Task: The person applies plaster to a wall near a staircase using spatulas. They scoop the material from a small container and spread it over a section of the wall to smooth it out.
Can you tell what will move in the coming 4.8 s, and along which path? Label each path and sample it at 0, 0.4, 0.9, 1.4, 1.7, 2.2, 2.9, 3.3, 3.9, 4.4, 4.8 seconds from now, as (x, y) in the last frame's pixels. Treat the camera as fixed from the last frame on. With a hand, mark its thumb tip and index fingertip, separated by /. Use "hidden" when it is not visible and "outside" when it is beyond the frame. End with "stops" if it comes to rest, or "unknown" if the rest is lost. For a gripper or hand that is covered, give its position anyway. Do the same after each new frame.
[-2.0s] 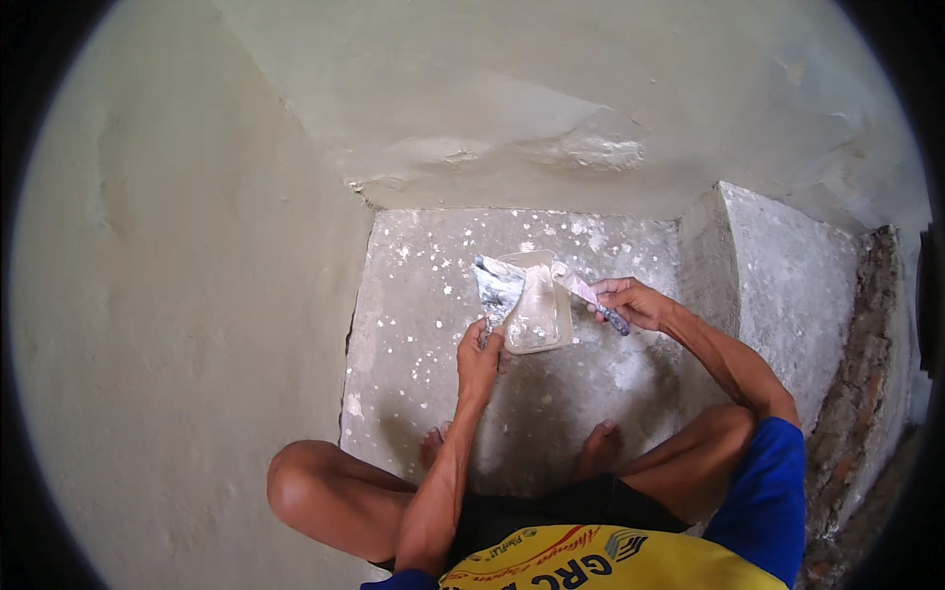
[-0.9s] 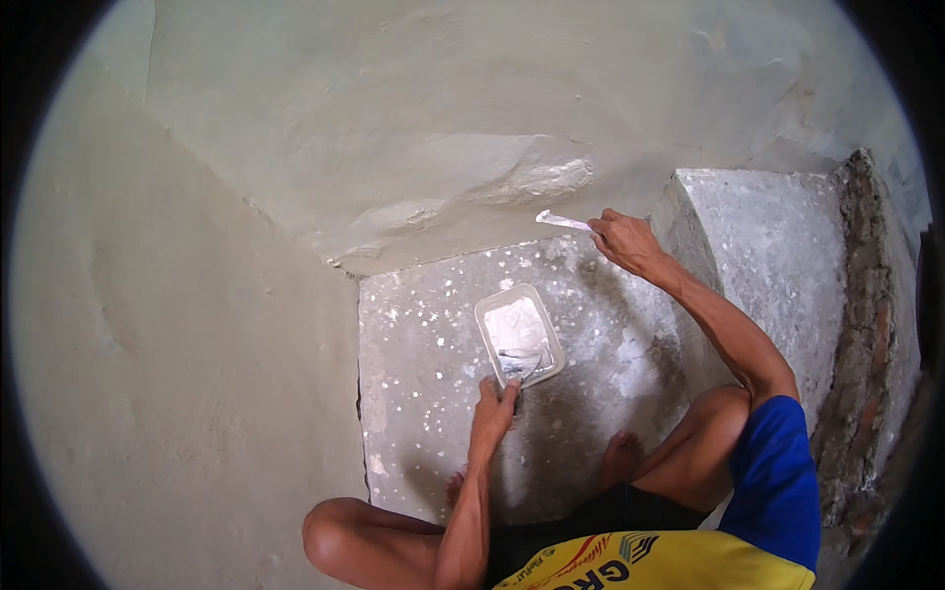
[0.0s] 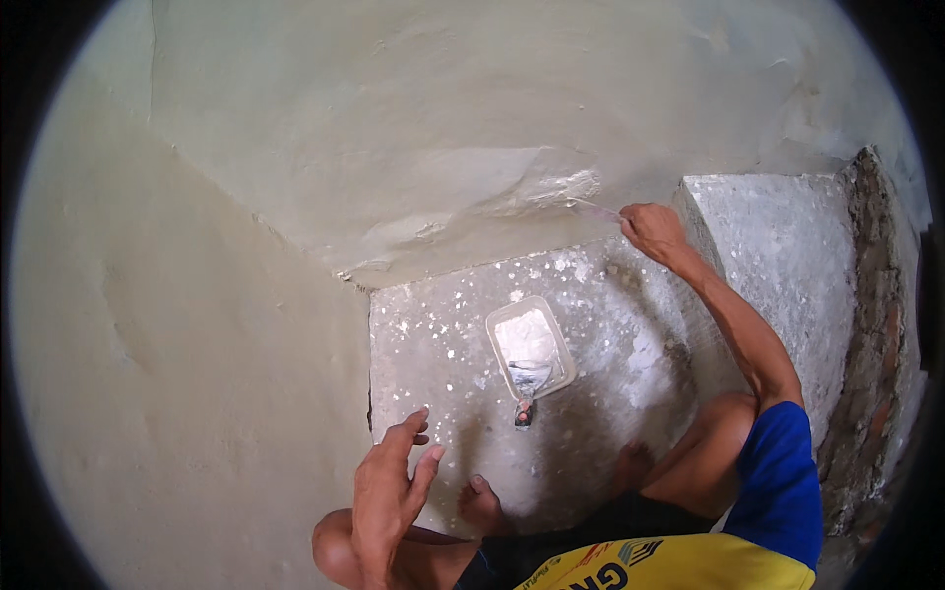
narrow putty knife with purple patterned handle: (610, 214) (589, 205) (574, 221) (631, 239) (603, 235) (548, 216) (555, 227) (543, 240) (546, 244) (547, 248) (556, 246)
left hand: (438, 451)/(419, 416) (464, 454)/(449, 420) (479, 458)/(462, 426) (482, 461)/(468, 428) (483, 463)/(471, 429) (463, 475)/(451, 443) stops
right hand: (625, 222)/(632, 225) (599, 211)/(606, 213) (586, 230)/(593, 231) (634, 243)/(637, 252) (596, 231)/(596, 223) (547, 204)/(567, 204) (538, 223)/(579, 218) (530, 237)/(564, 224) (533, 246)/(560, 231) (539, 248)/(554, 236) (561, 237)/(548, 239)

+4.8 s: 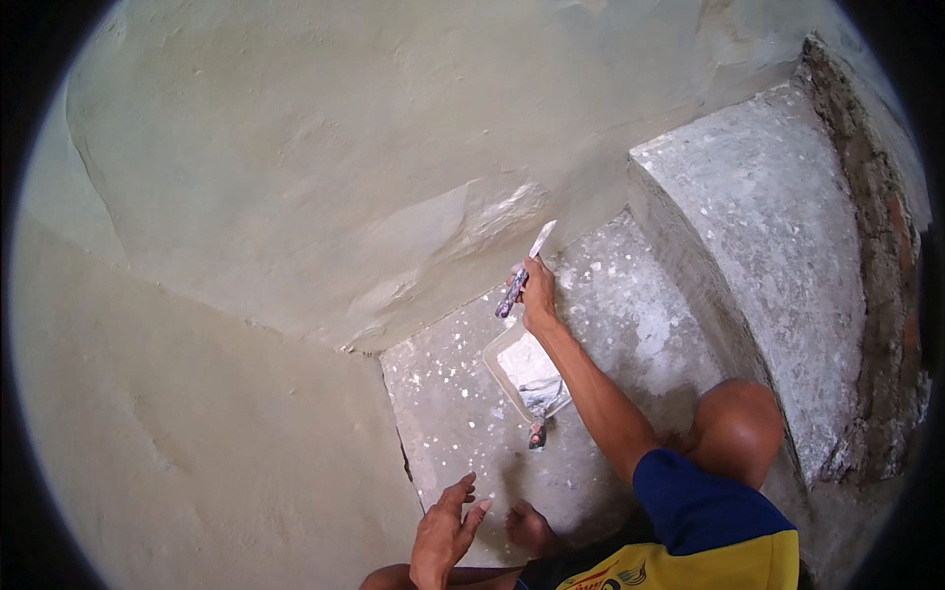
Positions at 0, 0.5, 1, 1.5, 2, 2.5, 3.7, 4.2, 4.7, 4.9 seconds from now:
narrow putty knife with purple patterned handle: (526, 267) (529, 257) (563, 173) (574, 149) (574, 146) (565, 152) (574, 163) (557, 166) (550, 173) (601, 152)
left hand: (486, 505)/(469, 479) (487, 506)/(469, 479) (510, 506)/(491, 473) (500, 511)/(482, 482) (499, 509)/(480, 480) unknown
right hand: (528, 257)/(517, 262) (525, 271)/(529, 250) (568, 174)/(573, 167) (577, 148)/(582, 143) (575, 145)/(583, 142) (564, 152)/(572, 147) (576, 165)/(583, 160) (556, 166)/(564, 162) (550, 174)/(560, 168) (602, 155)/(612, 151)

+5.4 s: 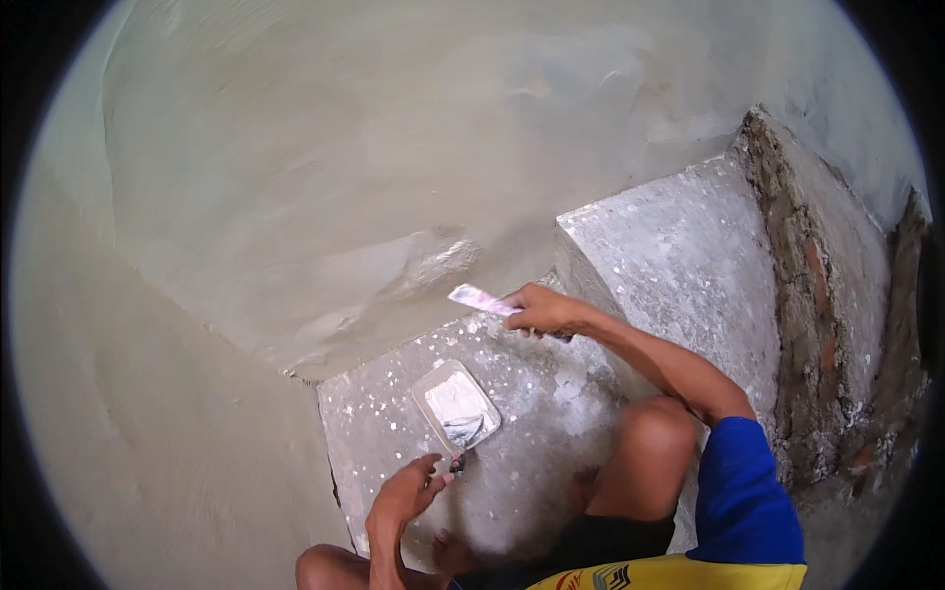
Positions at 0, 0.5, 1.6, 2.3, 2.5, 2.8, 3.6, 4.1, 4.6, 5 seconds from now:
narrow putty knife with purple patterned handle: (503, 308) (485, 342) (467, 383) (449, 390) (450, 389) (449, 397) (548, 309) (638, 220) (604, 207) (600, 201)
left hand: (449, 475)/(436, 457) (411, 443)/(401, 438) (435, 420)/(427, 409) (435, 422)/(433, 411) (436, 420)/(434, 410) (435, 418)/(436, 408) (400, 429)/(406, 425) (291, 380)/(291, 357) (296, 441)/(289, 419) (305, 438)/(301, 422)
right hand: (507, 326)/(511, 328) (490, 345)/(496, 348) (476, 378)/(474, 375) (458, 382)/(456, 379) (459, 381)/(456, 378) (460, 389)/(457, 386) (554, 313)/(544, 307) (640, 212)/(637, 204) (603, 193)/(616, 193) (592, 198)/(611, 190)

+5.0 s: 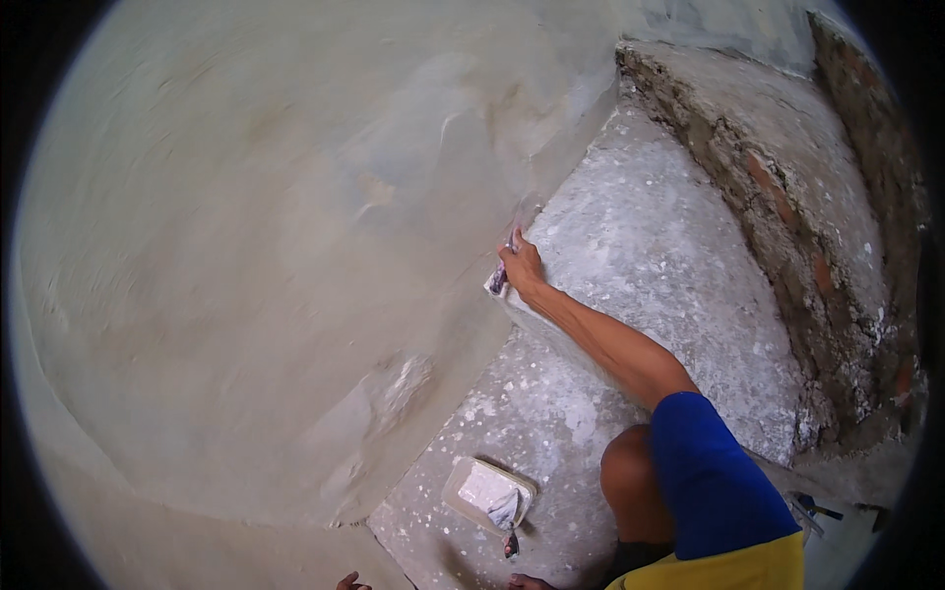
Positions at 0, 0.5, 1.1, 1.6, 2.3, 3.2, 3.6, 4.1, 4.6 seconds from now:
narrow putty knife with purple patterned handle: (511, 246) (545, 238) (542, 248) (532, 259) (538, 257) (532, 262) (548, 253) (586, 198) (572, 161)
left hand: (365, 588)/(357, 575) outside/(359, 583) outside/(358, 586) outside/(361, 585) outside/(362, 586) outside/(362, 588) (367, 587)/(362, 574) (400, 457)/(404, 430) (351, 571)/(347, 561)
right hand: (501, 249)/(516, 228) (540, 235)/(543, 219) (539, 245)/(535, 234) (533, 257)/(526, 261) (542, 255)/(531, 246) (531, 258)/(523, 258) (554, 244)/(540, 247) (590, 186)/(580, 183) (570, 157)/(573, 147)

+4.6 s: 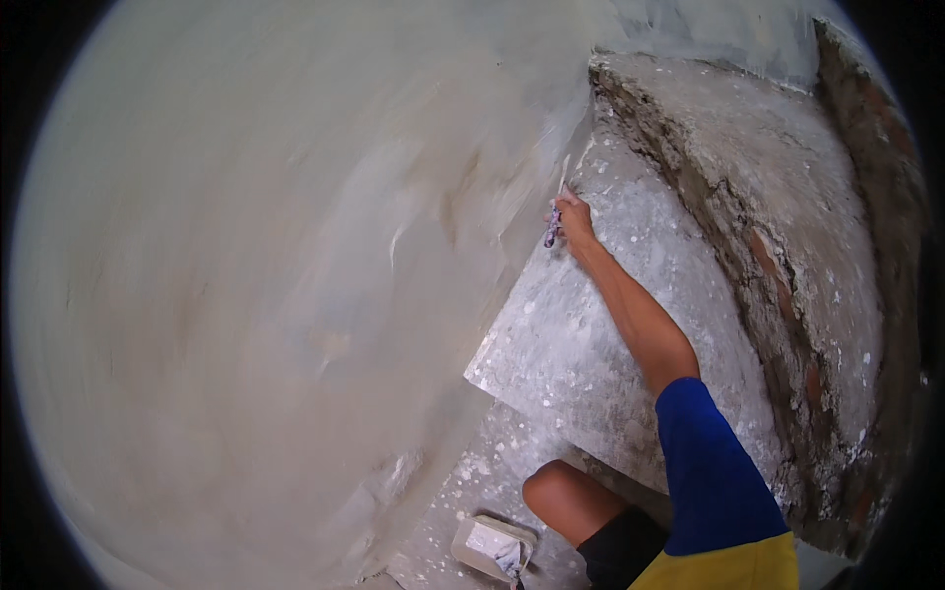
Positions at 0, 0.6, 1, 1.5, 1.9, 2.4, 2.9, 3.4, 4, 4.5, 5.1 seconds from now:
narrow putty knife with purple patterned handle: (558, 202) (537, 226) (575, 191) (577, 211) (566, 218) (576, 226) (571, 229) (568, 244) (555, 315) (521, 100) (515, 105)
left hand: outside outside outside outside outside outside outside outside outside outside/(486, 584) outside/(489, 584)
right hand: (556, 199)/(559, 183) (536, 219)/(544, 200) (573, 190)/(568, 178) (578, 202)/(568, 190) (570, 209)/(562, 199) (577, 212)/(567, 207) (572, 224)/(559, 219) (577, 236)/(559, 230) (568, 310)/(550, 292) (515, 113)/(522, 88) (510, 121)/(515, 96)

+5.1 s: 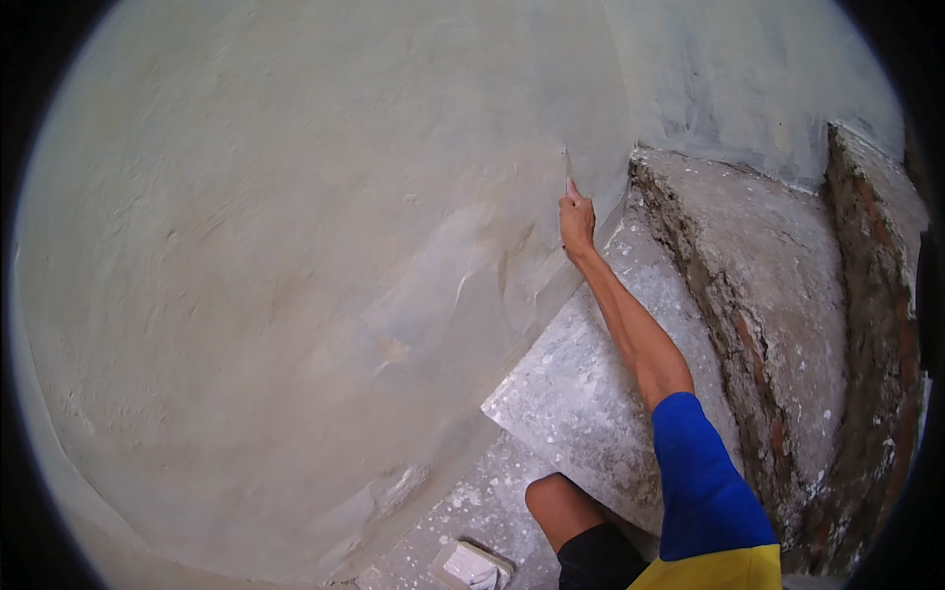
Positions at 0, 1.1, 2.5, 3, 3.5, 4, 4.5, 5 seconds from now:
narrow putty knife with purple patterned handle: (570, 186) (581, 190) (582, 172) (589, 170) (602, 175) (602, 180) (584, 164) (582, 166)
right hand: (564, 199)/(570, 177) (588, 199)/(581, 181) (587, 187)/(581, 165) (608, 193)/(592, 168) (613, 198)/(600, 174) (613, 194)/(600, 177) (601, 176)/(596, 176) (602, 172)/(598, 174)

